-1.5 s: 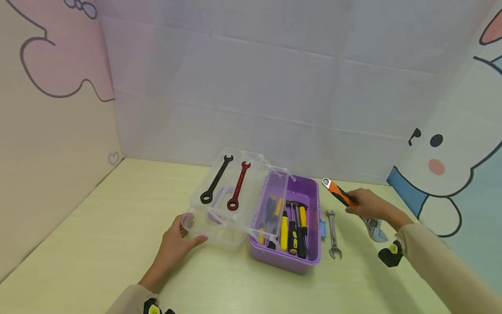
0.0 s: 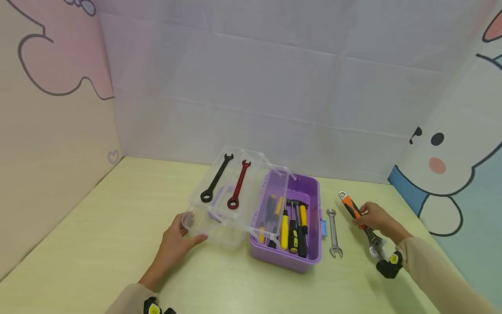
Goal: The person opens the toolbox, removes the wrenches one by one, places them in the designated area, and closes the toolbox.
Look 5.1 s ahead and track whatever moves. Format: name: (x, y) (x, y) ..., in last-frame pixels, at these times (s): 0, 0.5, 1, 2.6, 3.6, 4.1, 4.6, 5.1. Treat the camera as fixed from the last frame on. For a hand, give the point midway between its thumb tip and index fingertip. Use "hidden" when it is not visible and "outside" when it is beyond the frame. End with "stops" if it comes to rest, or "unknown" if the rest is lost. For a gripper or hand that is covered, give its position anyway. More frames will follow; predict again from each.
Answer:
orange-handled adjustable wrench: (362, 222) (361, 228) (361, 231) (360, 234) (361, 239) stops
right hand: (357, 219) (355, 227) (356, 228) (358, 230) (338, 204) (322, 194) (306, 186) (289, 174)

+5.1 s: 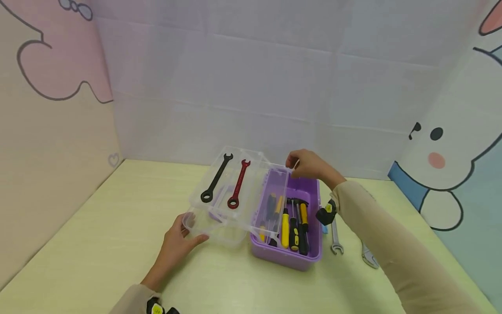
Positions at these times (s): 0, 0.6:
right hand: (288, 173) (265, 162)

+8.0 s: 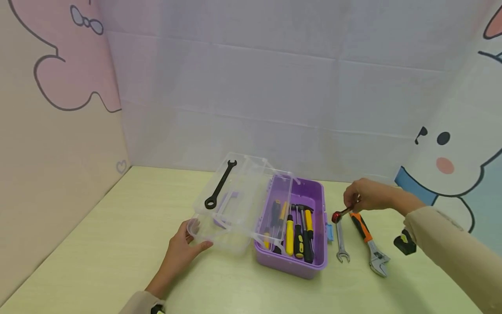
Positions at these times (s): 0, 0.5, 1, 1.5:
red combination wrench: (351, 208) (360, 212) (371, 216) (376, 227)
right hand: (349, 213) (357, 218) (365, 220) (370, 229)

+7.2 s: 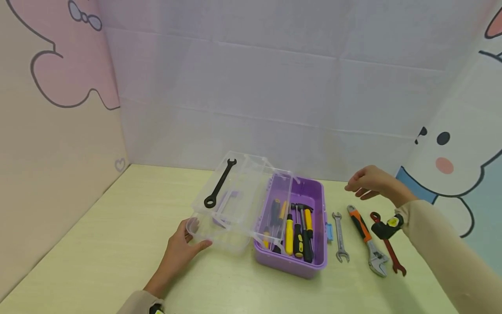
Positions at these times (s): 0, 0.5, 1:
right hand: (346, 189) (332, 183) (314, 180)

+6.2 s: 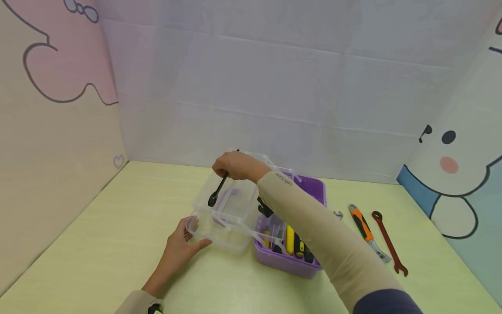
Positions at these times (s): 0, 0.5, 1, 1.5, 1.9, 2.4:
black combination wrench: (224, 179) (225, 175) (236, 174) (247, 173) (258, 177) (270, 181)
right hand: (225, 173) (226, 172) (239, 171) (249, 172) (260, 175) (272, 178)

